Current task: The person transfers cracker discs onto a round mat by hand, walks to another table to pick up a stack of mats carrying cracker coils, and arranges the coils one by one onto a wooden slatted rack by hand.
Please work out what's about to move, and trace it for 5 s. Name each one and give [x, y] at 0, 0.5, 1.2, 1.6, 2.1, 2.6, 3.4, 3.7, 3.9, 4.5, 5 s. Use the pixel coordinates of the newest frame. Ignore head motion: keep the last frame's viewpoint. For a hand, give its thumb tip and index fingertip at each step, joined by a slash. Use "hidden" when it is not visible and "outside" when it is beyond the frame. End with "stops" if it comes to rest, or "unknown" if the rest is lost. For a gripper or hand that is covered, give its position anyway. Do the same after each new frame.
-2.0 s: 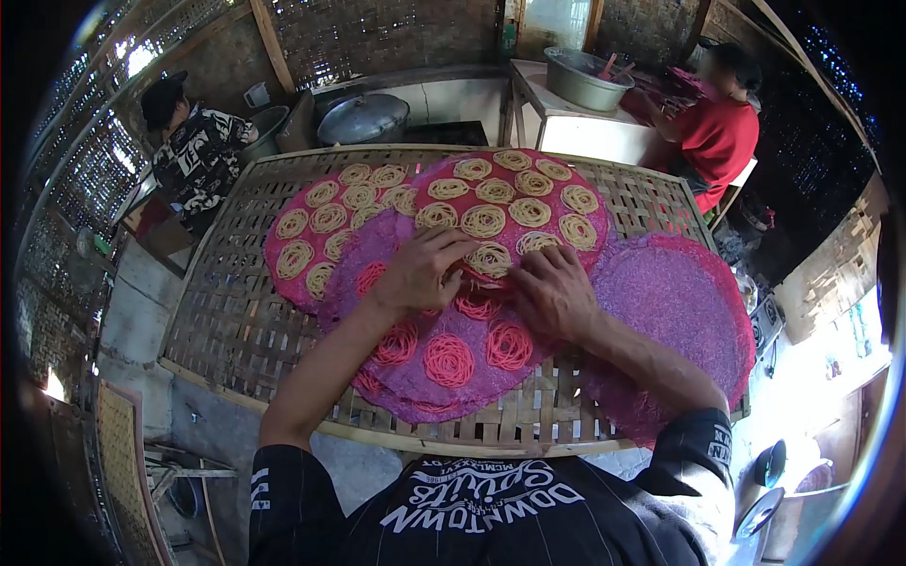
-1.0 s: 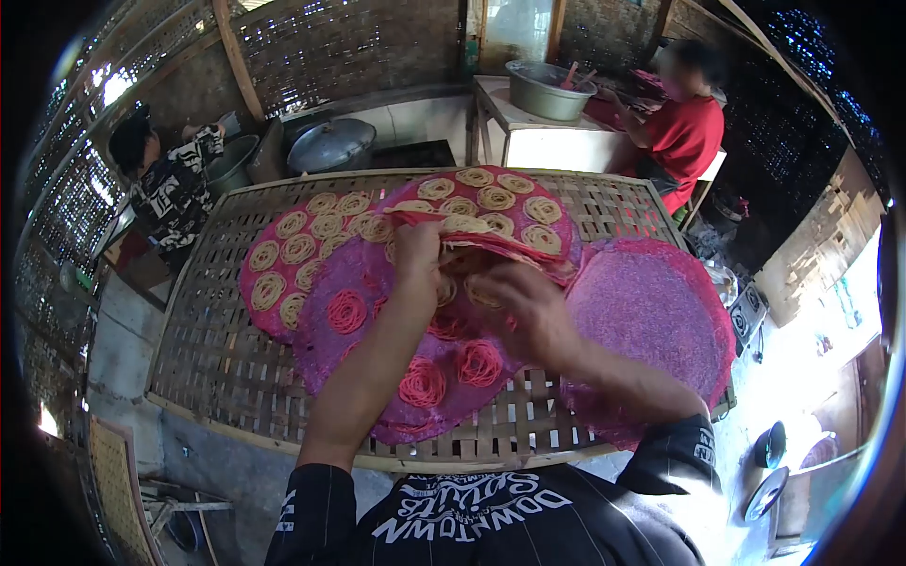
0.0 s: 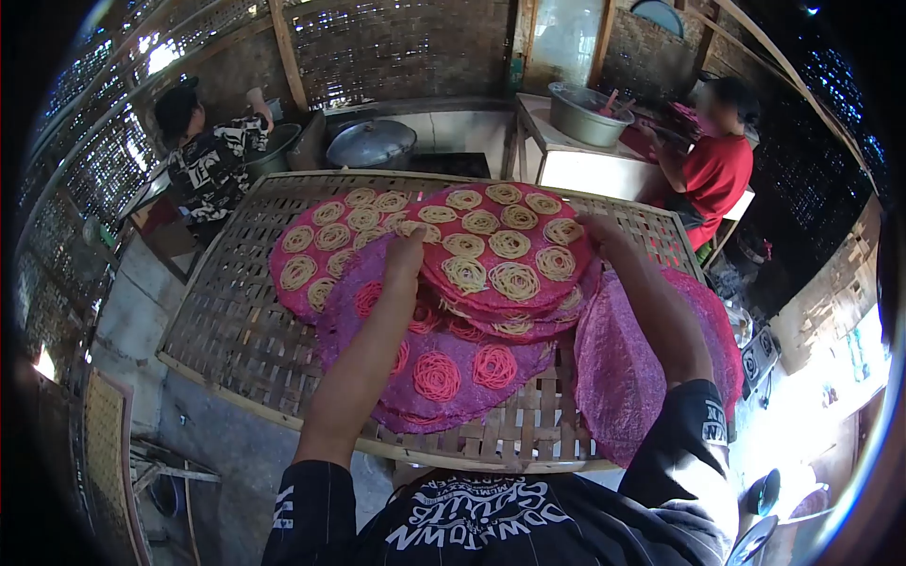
stack of round red mesh mats: [504, 252] [510, 251] [355, 155] [130, 393] [142, 521] [127, 529] hidden hidden [125, 549] stops
yellow cracker coil: [418, 231] [431, 211] [214, 105] [83, 373] [142, 553] hidden hidden hidden hidden hidden hidden
yellow cracker coil: [464, 200] [463, 199] [264, 94] [83, 356] [120, 525] hidden hidden hidden hidden hidden hidden
yellow cracker coil: [542, 202] [538, 195] [384, 23] [94, 297] [103, 482] [95, 501] hidden hidden [109, 524] stops
yellow cracker coil: [504, 194] [501, 193] [322, 65] [90, 332] [111, 503] [104, 519] hidden hidden hidden hidden hidden
yellow cracker coil: [520, 216] [516, 216] [345, 84] [100, 357] [118, 510] [108, 520] hidden hidden hidden hidden hidden
yellow cracker coil: [480, 222] [479, 221] [285, 122] [100, 388] [127, 531] [117, 538] hidden hidden hidden hidden hidden
yellow cracker coil: [437, 214] hidden hidden hidden [127, 539] hidden hidden hidden hidden hidden hidden
yellow cracker coil: [563, 231] [555, 215] [437, 42] [113, 324] [112, 490] [99, 500] hidden hidden [114, 532] stops
yellow cracker coil: [510, 243] [509, 244] [345, 139] [120, 401] [136, 528] [120, 530] hidden hidden hidden hidden hidden
left hand: [425, 231]/[427, 238] [444, 221]/[436, 219] [213, 119]/[226, 122] [72, 417]/[75, 407] [133, 552]/[133, 550] unknown
right hand: [572, 217]/[564, 223] [560, 198]/[562, 207] [442, 6]/[447, 24] [113, 275]/[123, 268] [105, 465]/[112, 467] [93, 485]/[98, 489] unknown

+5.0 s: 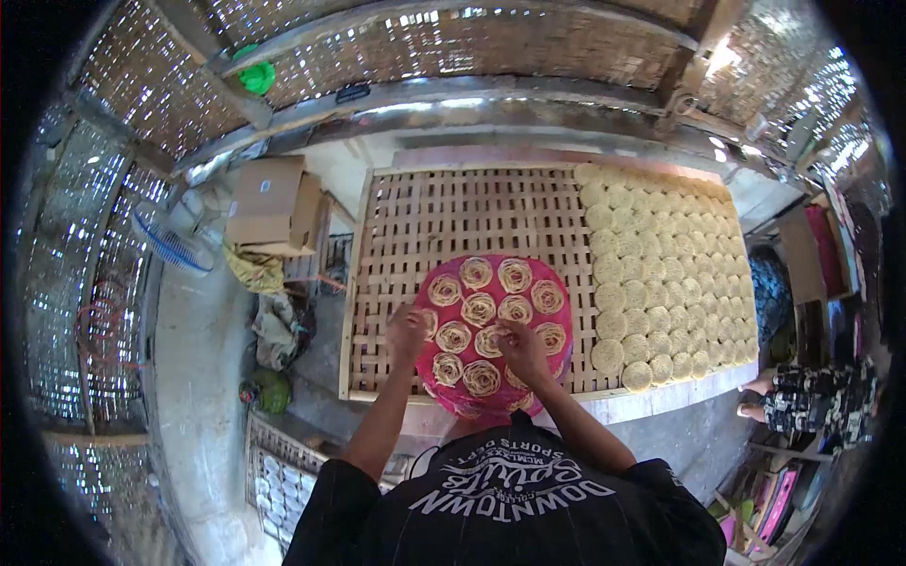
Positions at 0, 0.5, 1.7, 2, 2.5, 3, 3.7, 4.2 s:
yellow cracker coil: [423, 323] hidden [468, 359] [474, 374] [466, 358] [469, 349] [481, 337] [494, 338]
left hand: [426, 317]/[417, 313] [433, 320]/[421, 318] [462, 366]/[456, 342] [468, 365]/[462, 355] [458, 357]/[452, 345] [474, 349]/[464, 337] [471, 339]/[466, 328] [489, 345]/[479, 339]
right hand: [496, 339]/[502, 324] [492, 344]/[492, 328] [489, 353]/[481, 339] [494, 367]/[490, 342] [488, 357]/[490, 339] [490, 352]/[490, 339] [499, 346]/[497, 330] [510, 347]/[511, 326]

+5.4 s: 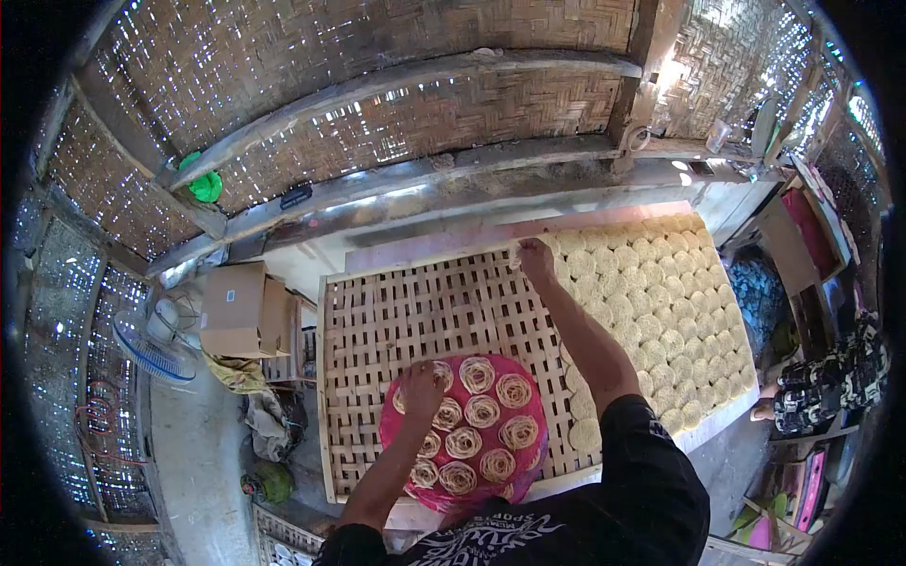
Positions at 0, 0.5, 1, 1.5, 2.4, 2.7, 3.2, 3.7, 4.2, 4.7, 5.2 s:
yellow cracker coil: [439, 376] [439, 382] [480, 363] [484, 360] [509, 329] [526, 289] [525, 278] stops
yellow cracker coil: [512, 391] [512, 391] [512, 391] [512, 391] [512, 391] [512, 391] [512, 391] [510, 388] [518, 371] [522, 366] [521, 346]
left hand: [438, 381]/[429, 362] [440, 379]/[429, 369] [475, 369]/[469, 351] [476, 362]/[474, 355] [503, 316]/[497, 313] [515, 280]/[513, 277] [509, 274]/[512, 271] [493, 381]/[493, 373] [513, 370]/[512, 353] [522, 353]/[522, 341] [519, 341]/[510, 319]
right hand: [518, 247]/[519, 246] [523, 263]/[530, 250] [489, 342]/[476, 345] [488, 361]/[486, 346] [520, 322]/[518, 315] [537, 279]/[536, 274] [538, 273]/[539, 268] [509, 409]/[512, 394] [529, 365]/[525, 361] [535, 354]/[531, 342] [531, 342]/[530, 335]

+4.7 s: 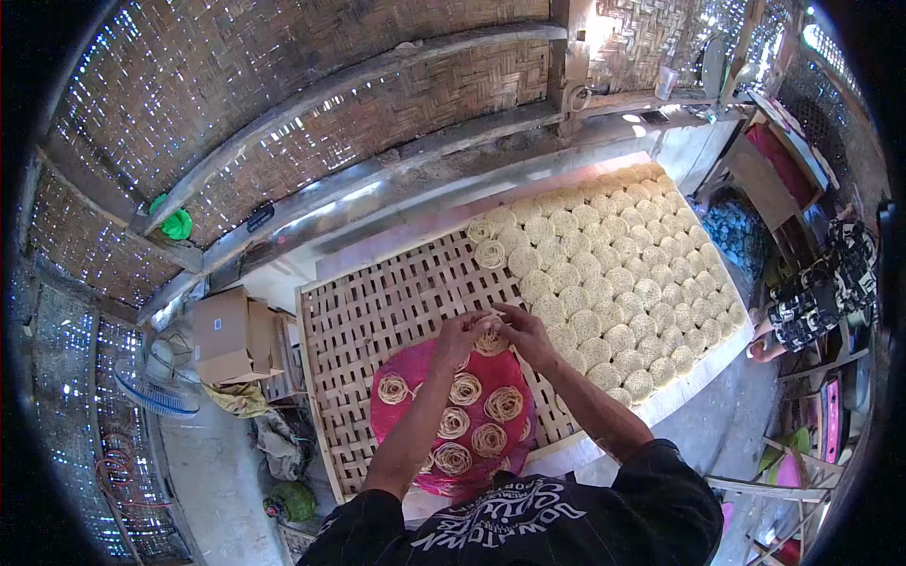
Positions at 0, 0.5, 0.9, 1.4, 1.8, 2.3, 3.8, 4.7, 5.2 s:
yellow cracker coil: [490, 337] [488, 319] [495, 280] stops
yellow cracker coil: [455, 354] [455, 354] [455, 354] [455, 354] [452, 352] [447, 341] [458, 255] [455, 238] [455, 238]
left hand: [487, 324]/[486, 313] [484, 313]/[472, 294] [488, 279]/[481, 266] [481, 278]/[477, 264] [435, 338]/[435, 331] [447, 352]/[441, 335] [445, 253]/[440, 252] [425, 326]/[423, 319] [430, 374]/[428, 362]
right hand: [499, 323]/[494, 312] [495, 313]/[494, 306] [503, 277]/[510, 267] [506, 269]/[511, 257] [471, 366]/[458, 357] [459, 333]/[457, 329] [468, 243]/[468, 239] [471, 390]/[460, 376] [474, 394]/[464, 386]

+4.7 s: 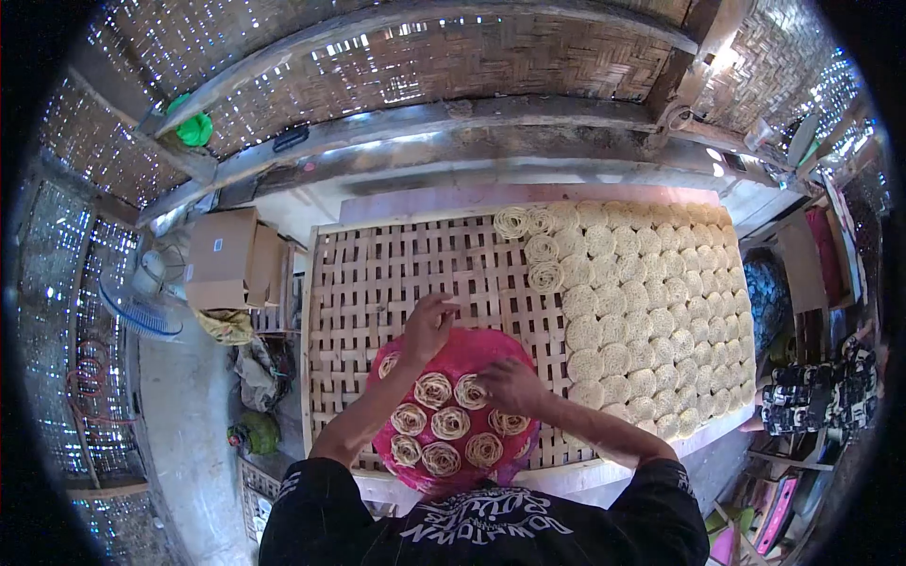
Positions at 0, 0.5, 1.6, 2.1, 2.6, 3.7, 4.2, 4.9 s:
yellow cracker coil: [473, 391] [469, 389] [514, 249] stops
yellow cracker coil: [432, 389] [432, 389] [432, 389] [432, 389] [427, 389] [490, 321] [515, 273] [516, 274]
left hand: [452, 313]/[452, 304] [445, 371]/[446, 356] [501, 251]/[502, 245] [444, 288]/[452, 277] [401, 382]/[404, 374] [481, 319]/[477, 317] [501, 273]/[499, 267] [408, 389]/[393, 377]
right hand: [484, 399]/[477, 381] [485, 403]/[477, 392] [530, 257]/[525, 244] [482, 335]/[478, 318] [430, 406]/[426, 389] [501, 321]/[502, 312] [530, 280]/[525, 266] [462, 393]/[457, 380]

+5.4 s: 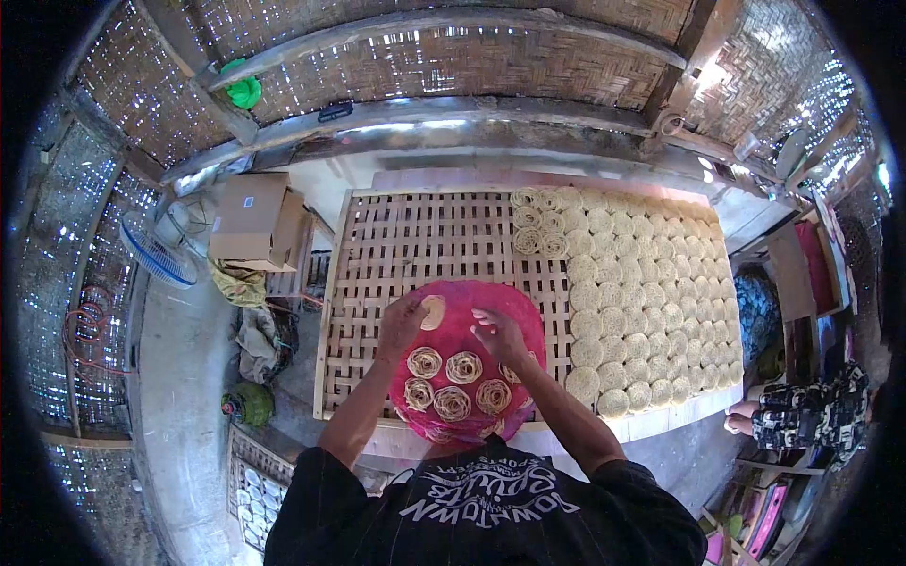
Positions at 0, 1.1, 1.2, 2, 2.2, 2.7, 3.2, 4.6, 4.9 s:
yellow cracker coil: [430, 311] [553, 265] stops
yellow cracker coil: [512, 371] [512, 371] [512, 371] [541, 358] [548, 355] [531, 282] [528, 260] stops
yellow cracker coil: [463, 368] [463, 368] [463, 368] [463, 368] [463, 368] [463, 368] [463, 368] [553, 292] [557, 287]
left hand: [427, 310]/[426, 303] [545, 266]/[540, 262] [539, 277]/[533, 272] [548, 381]/[548, 368] [541, 357]/[536, 339] [523, 278]/[519, 277] [506, 264]/[506, 257] [545, 287]/[539, 287] [545, 286]/[538, 282]
right hand: [473, 329]/[476, 311] [567, 261]/[569, 255] [568, 265]/[571, 258] [553, 363]/[538, 369] [558, 347]/[549, 344] [546, 276]/[550, 268] [538, 259]/[544, 250] [565, 287]/[569, 283] [569, 283]/[572, 280]

